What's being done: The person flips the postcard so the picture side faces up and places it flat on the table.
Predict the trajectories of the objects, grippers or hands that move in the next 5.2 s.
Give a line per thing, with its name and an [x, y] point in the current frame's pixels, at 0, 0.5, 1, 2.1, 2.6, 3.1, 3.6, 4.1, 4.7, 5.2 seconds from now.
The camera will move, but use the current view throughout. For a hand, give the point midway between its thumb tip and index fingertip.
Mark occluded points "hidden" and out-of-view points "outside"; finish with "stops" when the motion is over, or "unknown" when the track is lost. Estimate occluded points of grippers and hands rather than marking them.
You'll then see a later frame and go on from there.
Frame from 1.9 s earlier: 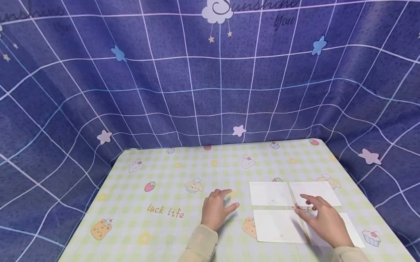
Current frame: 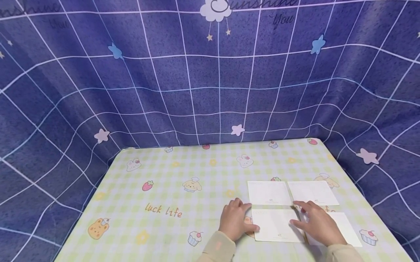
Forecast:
postcard with a blue front, white Chinese lettering and a white back: [277, 225] [277, 225] [277, 225] [277, 224] [277, 225] [277, 224] [277, 222] [274, 219] [261, 211] [250, 208]
left hand: [250, 217] [252, 221] [252, 222] [252, 220] [252, 220] [251, 226] [251, 228] [247, 223] [235, 216] [225, 212]
right hand: [287, 212] [285, 215] [285, 216] [289, 216] [291, 222] [292, 222] [293, 223] [290, 220] [277, 212] [265, 208]

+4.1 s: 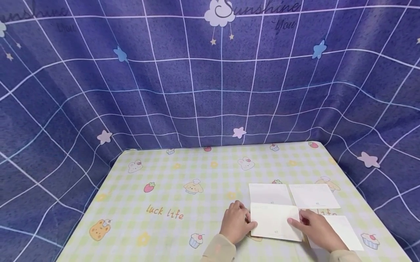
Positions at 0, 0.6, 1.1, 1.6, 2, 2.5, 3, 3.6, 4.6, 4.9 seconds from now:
postcard with a blue front, white Chinese lettering and a white back: [276, 221] [263, 213] [252, 210] [246, 207] [243, 203] [245, 202] stops
left hand: [249, 225] [237, 218] [226, 214] [221, 212] [219, 209] [219, 206] [219, 203] [218, 201] [219, 202] [222, 203]
right hand: [291, 223] [279, 214] [267, 210] [261, 208] [259, 205] [260, 204] [267, 196] [262, 201] stops

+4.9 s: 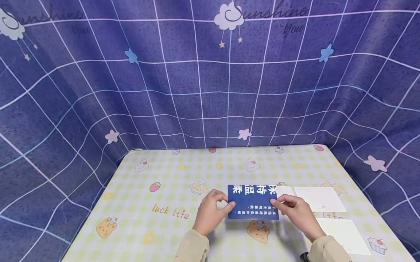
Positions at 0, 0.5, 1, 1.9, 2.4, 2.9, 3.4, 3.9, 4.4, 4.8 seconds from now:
postcard with a blue front, white Chinese lettering and a white back: [253, 202] [252, 202] [251, 200] [247, 198] [238, 199] [225, 204] [218, 208] [213, 212] [210, 216] [210, 219]
left hand: [228, 203] [227, 203] [227, 202] [222, 200] [214, 202] [202, 206] [194, 210] [190, 215] [187, 218] [186, 220]
right hand: [268, 203] [267, 203] [266, 202] [261, 200] [253, 202] [241, 207] [233, 211] [228, 216] [225, 219] [224, 220]

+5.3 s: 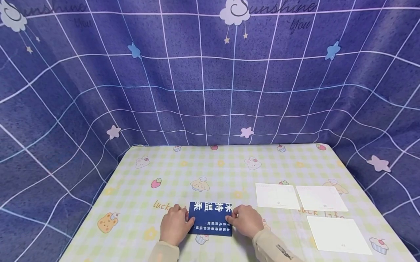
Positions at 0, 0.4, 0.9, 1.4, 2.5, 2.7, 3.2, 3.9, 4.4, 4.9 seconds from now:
left hand: [186, 220] [186, 219] [186, 217] [187, 217] [195, 213] [198, 211] [207, 212] [218, 209] [224, 208] [231, 208]
right hand: [225, 221] [225, 221] [224, 220] [224, 221] [227, 212] [230, 211] [237, 209] [247, 207] [258, 207] [273, 209]

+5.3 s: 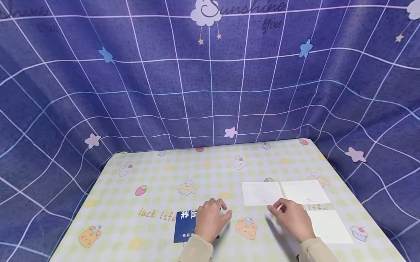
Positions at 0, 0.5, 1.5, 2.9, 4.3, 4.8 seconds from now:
left hand: [224, 211] [234, 214] [252, 218] [272, 225] [295, 236] [294, 237]
right hand: [267, 209] [278, 208] [302, 207] [324, 215] [330, 223] [330, 224]

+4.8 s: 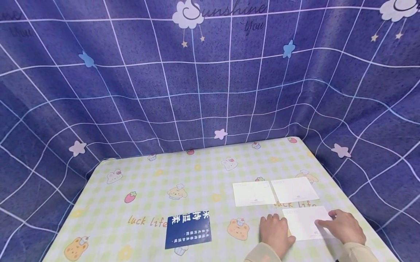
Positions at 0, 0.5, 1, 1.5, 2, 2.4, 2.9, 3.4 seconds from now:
left hand: [285, 235] [284, 235] [285, 235] [285, 235] [285, 232] [284, 225] stops

